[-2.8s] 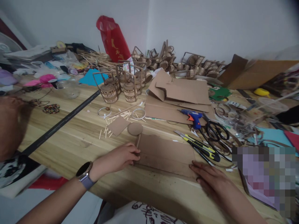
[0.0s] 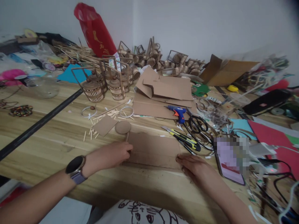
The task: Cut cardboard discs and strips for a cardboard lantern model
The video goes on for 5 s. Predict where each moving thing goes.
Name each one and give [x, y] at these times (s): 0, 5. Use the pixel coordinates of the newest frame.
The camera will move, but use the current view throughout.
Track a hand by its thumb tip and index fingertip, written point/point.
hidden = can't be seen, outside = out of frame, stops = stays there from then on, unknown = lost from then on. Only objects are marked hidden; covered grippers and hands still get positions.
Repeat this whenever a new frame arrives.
yellow and black utility knife: [183, 139] [193, 156]
right hand: [186, 165]/[174, 161] [192, 162]/[189, 151]

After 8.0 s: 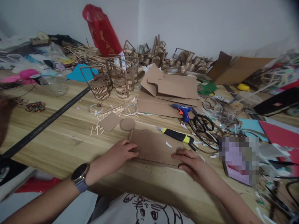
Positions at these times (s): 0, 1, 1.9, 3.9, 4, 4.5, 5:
black and clear pen: [194, 149] [194, 149] [194, 149] [194, 149] [194, 149] [203, 151] [198, 171]
left hand: [128, 154]/[138, 156] [130, 154]/[137, 156] [130, 154]/[135, 156] [147, 153]/[161, 160] [151, 153]/[170, 160] [149, 155]/[172, 162] [153, 155]/[170, 160]
right hand: [178, 163]/[171, 157] [182, 164]/[174, 156] [183, 163]/[174, 157] [184, 163]/[173, 159] [185, 163]/[177, 160] [204, 158]/[201, 162] [185, 165]/[180, 165]

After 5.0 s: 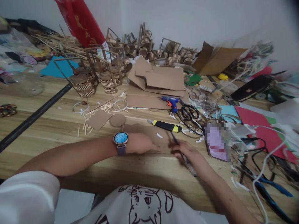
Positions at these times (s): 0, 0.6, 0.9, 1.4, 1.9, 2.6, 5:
black and clear pen: [184, 156] [181, 153] [181, 154] [181, 153] [193, 162] [171, 163] [194, 171]
left hand: [146, 147]/[162, 150] [141, 147]/[154, 149] [141, 147]/[154, 149] [140, 148]/[154, 151] [136, 146]/[154, 150] [135, 148]/[159, 151] [149, 142]/[165, 149]
right hand: [175, 152]/[171, 153] [172, 151]/[170, 153] [173, 151]/[170, 154] [172, 151]/[170, 153] [189, 155]/[176, 153] [154, 156]/[154, 159] [182, 154]/[178, 152]

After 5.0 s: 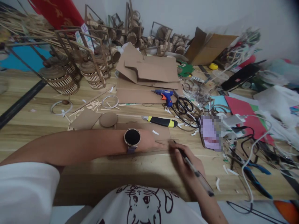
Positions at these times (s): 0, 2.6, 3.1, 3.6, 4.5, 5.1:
black and clear pen: [192, 168] [130, 168] [135, 168] [140, 165] [152, 166] [161, 161]
left hand: [145, 140]/[161, 145] [137, 151]/[122, 154] [132, 148]/[133, 145] [122, 143]/[136, 145] [114, 148]/[139, 149] [114, 148]/[140, 149]
right hand: [180, 150]/[175, 148] [114, 158]/[113, 162] [119, 158]/[119, 162] [124, 157]/[125, 160] [134, 158]/[135, 163] [143, 155]/[145, 159]

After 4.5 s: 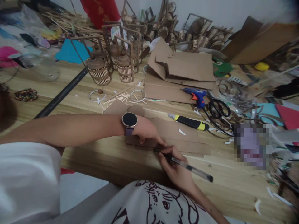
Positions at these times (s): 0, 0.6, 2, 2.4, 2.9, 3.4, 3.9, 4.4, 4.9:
yellow and black utility knife: [189, 123] [189, 123] [189, 123] [189, 123] [189, 123] [189, 123] [187, 120] [199, 131] [207, 154]
black and clear pen: [185, 165] [195, 162] [234, 177] [215, 167] [202, 119] [180, 111] [177, 105] stops
narrow cardboard strip: [168, 144] [168, 144] [168, 144] [170, 146] [166, 107] [157, 101] [161, 101] stops
left hand: [139, 139]/[164, 145] [140, 139]/[164, 146] [140, 136]/[165, 146] [141, 139]/[157, 139] [144, 167]/[155, 157] [146, 164]/[156, 157] [150, 163]/[157, 156] [139, 149]/[153, 146] [133, 139]/[149, 138]
right hand: [161, 153]/[162, 158] [170, 152]/[171, 157] [217, 158]/[209, 153] [194, 152]/[196, 152] [189, 114]/[190, 112] [181, 106]/[181, 101] [184, 123]/[184, 117] [201, 134]/[195, 137] [198, 149]/[193, 147]

